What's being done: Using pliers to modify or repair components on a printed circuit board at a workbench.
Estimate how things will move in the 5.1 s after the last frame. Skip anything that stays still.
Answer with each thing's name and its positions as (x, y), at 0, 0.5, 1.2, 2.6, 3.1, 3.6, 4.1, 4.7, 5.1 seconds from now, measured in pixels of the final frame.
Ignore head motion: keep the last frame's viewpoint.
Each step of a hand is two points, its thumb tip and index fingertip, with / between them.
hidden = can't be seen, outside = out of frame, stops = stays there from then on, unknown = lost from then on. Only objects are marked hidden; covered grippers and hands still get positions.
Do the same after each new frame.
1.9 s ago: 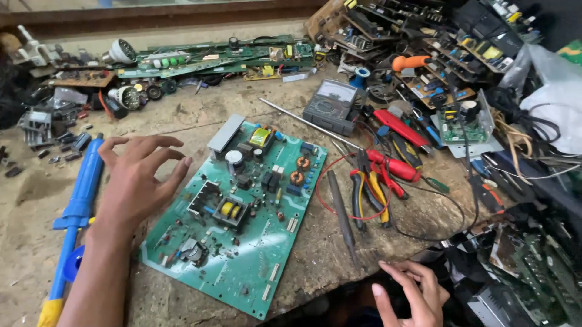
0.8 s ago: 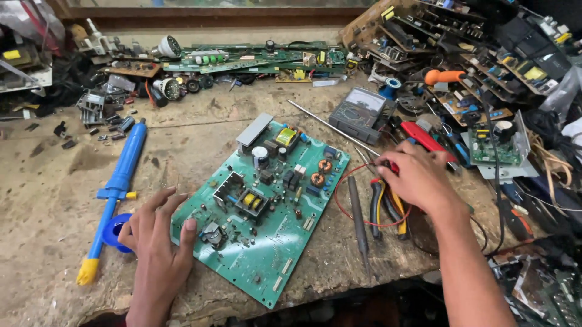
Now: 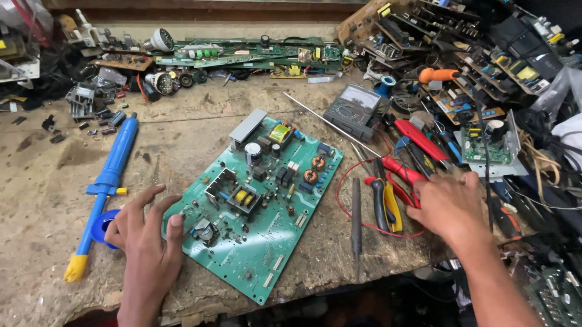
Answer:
red and black long-nose pliers: (378, 185) (378, 185) (378, 185) (361, 135) (292, 130) (274, 143) (289, 141) (283, 136) (279, 139)
yellow and black pliers: (389, 199) (391, 198) (424, 131) (430, 159) stops
left hand: (178, 218)/(183, 201) (186, 223)/(188, 206) (184, 221)/(183, 208) (176, 224)/(180, 206) (228, 121)/(225, 117) (245, 144)/(239, 134) (251, 147)/(243, 129) stops
right hand: (406, 215)/(419, 199) (398, 185)/(410, 194) (420, 142)/(421, 122) (403, 114)/(395, 93) (324, 83)/(308, 113) (296, 110)/(290, 132) (314, 108)/(309, 127) (304, 108)/(302, 125) (298, 111)/(299, 127)

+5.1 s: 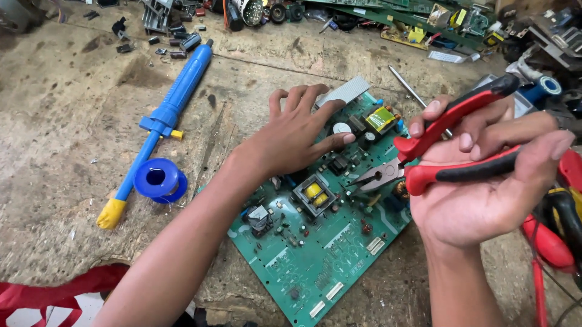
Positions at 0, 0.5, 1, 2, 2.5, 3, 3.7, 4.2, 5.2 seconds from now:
red and black long-nose pliers: (431, 158) (419, 164) (416, 169) (478, 152) (470, 143) (472, 141) (458, 142) (459, 138) (445, 136)
right hand: (556, 143)/(484, 154) (510, 154)/(461, 158) (502, 158)/(450, 166) outside/(543, 149) (580, 142)/(518, 140) (577, 143)/(527, 134) (548, 132)/(509, 130) (560, 141)/(516, 131) (538, 130)/(488, 130)

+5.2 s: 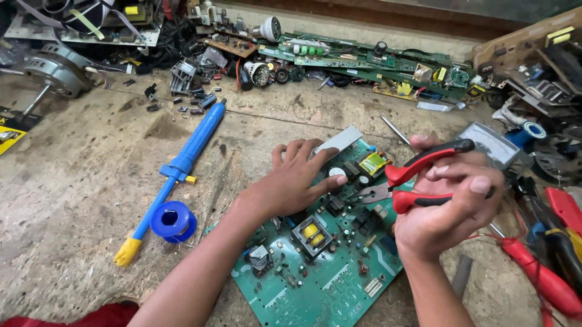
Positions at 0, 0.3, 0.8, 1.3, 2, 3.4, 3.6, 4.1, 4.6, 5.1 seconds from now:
red and black long-nose pliers: (410, 184) (410, 183) (405, 186) (418, 189) (410, 191) (383, 202) (387, 206) (419, 198) (387, 206) (380, 209)
right hand: (480, 180)/(449, 178) (486, 172)/(449, 177) (491, 182)/(456, 182) (513, 187)/(474, 182) (496, 183)/(460, 188) (457, 191)/(422, 200) (455, 190)/(430, 201) (500, 177)/(477, 198) (468, 193)/(437, 198) (457, 197)/(430, 205)

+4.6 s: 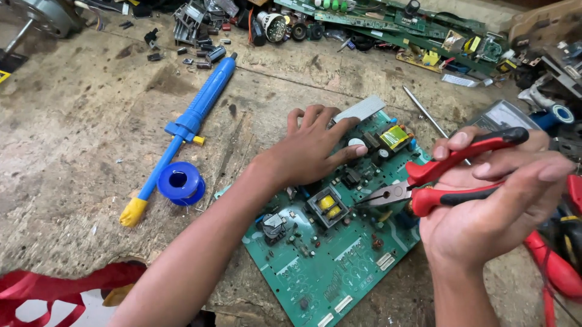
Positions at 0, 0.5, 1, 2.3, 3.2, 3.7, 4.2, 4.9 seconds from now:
red and black long-nose pliers: (435, 182) (429, 184) (416, 187) (413, 188) (430, 178) (447, 183) (431, 180) (438, 178)
right hand: (553, 172)/(494, 177) (545, 177)/(487, 184) (541, 190)/(475, 193) (548, 194)/(474, 184) (560, 156)/(488, 169) (569, 169)/(515, 187) (550, 170)/(490, 161) (553, 158)/(513, 167)

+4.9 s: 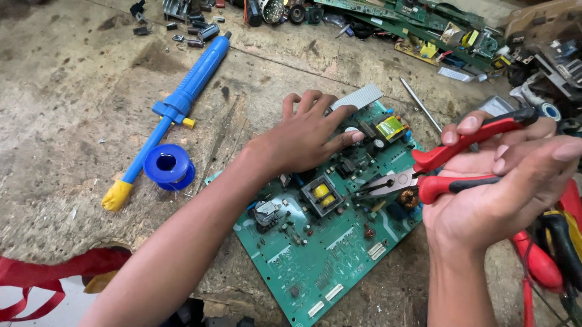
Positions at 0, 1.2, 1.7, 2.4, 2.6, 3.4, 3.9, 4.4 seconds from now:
red and black long-nose pliers: (440, 168) (446, 171) (480, 176) (457, 182) (457, 182) (463, 179) (454, 164) (457, 156)
right hand: (564, 149)/(515, 158) (572, 153)/(515, 169) outside/(550, 159) outside/(492, 161) outside/(500, 167) outside/(512, 154) (561, 157)/(520, 136) (568, 160)/(522, 159)

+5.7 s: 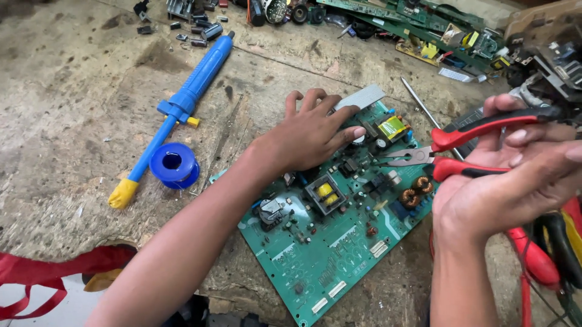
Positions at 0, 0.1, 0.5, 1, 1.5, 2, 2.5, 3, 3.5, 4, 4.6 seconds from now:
red and black long-nose pliers: (459, 151) (458, 150) (458, 151) (463, 153) (473, 151) (477, 151) (468, 152) (468, 152) (479, 151) (471, 153) (466, 155)
right hand: (578, 152)/(531, 149) (573, 151)/(534, 146) (576, 148)/(529, 150) (581, 148)/(530, 151) outside/(541, 151) outside/(544, 155) outside/(534, 149) outside/(537, 153) outside/(547, 156) (580, 145)/(538, 146) (580, 158)/(531, 161)

